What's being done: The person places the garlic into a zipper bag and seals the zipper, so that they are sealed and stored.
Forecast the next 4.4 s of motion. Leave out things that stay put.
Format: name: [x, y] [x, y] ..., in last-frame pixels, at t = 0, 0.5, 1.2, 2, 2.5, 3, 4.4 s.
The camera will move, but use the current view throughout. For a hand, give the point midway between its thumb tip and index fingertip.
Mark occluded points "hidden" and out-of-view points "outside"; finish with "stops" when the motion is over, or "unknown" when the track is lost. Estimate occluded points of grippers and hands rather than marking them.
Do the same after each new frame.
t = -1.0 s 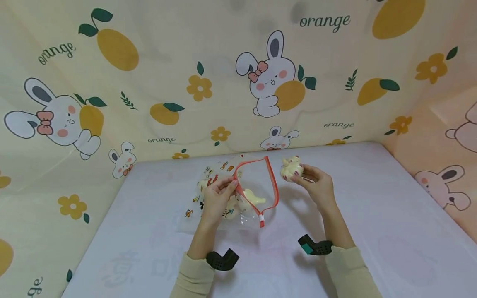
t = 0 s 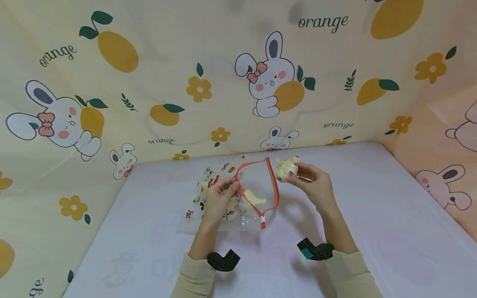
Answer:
garlic bulb with purple marks: [286, 171] [283, 173] [274, 180] [262, 187] [255, 183] stops
right hand: [295, 170] [292, 173] [284, 179] [273, 185] [271, 185] [279, 181] [287, 173]

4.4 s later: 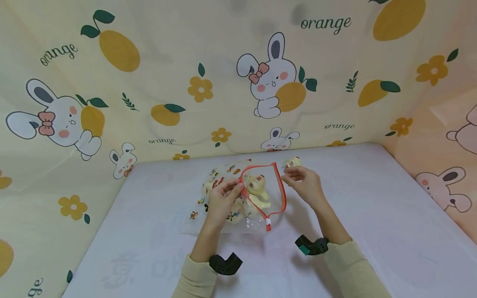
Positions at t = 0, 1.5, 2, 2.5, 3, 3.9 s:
right hand: [288, 174] [300, 172] [302, 171] [305, 170] [306, 169] [310, 166]

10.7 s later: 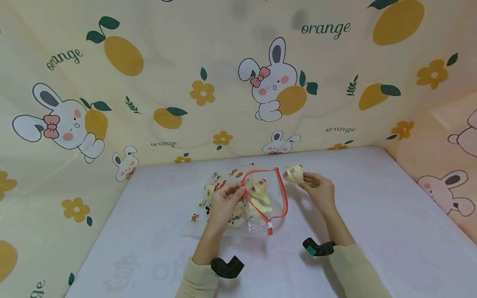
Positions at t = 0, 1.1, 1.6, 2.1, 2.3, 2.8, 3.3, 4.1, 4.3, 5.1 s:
garlic bulb with purple marks: [294, 174] [290, 173] [292, 170] [290, 169] [289, 170] [283, 173] [272, 179] [265, 184] [265, 184] [256, 192]
right hand: [305, 178] [301, 178] [303, 175] [301, 174] [300, 175] [295, 177] [285, 184] [279, 188] [278, 189] [268, 195]

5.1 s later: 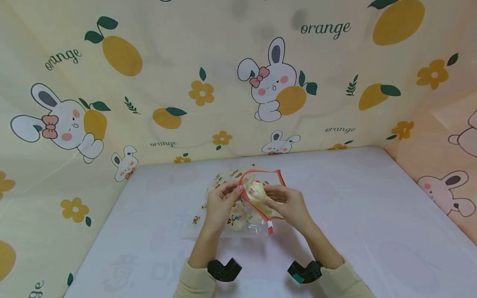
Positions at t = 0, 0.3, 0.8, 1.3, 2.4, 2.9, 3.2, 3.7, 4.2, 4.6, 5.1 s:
left hand: [247, 186] [248, 186] [245, 184] [243, 183] [235, 180] [236, 181] [239, 183] [248, 186] [260, 188] [267, 191] [275, 198]
right hand: [267, 196] [265, 197] [268, 196] [285, 188] [288, 205] [289, 211] [288, 208] [289, 204] [290, 199] stops

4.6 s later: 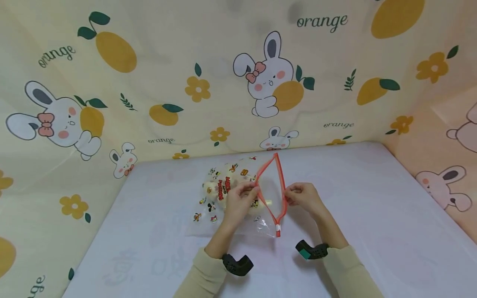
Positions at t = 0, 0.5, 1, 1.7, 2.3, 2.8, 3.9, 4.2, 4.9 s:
left hand: [264, 187] [272, 194] [274, 191] [286, 223] [298, 255] [296, 253] [295, 238] stops
right hand: [288, 193] [287, 192] [284, 188] [288, 191] [292, 204] [295, 219] [291, 238] stops

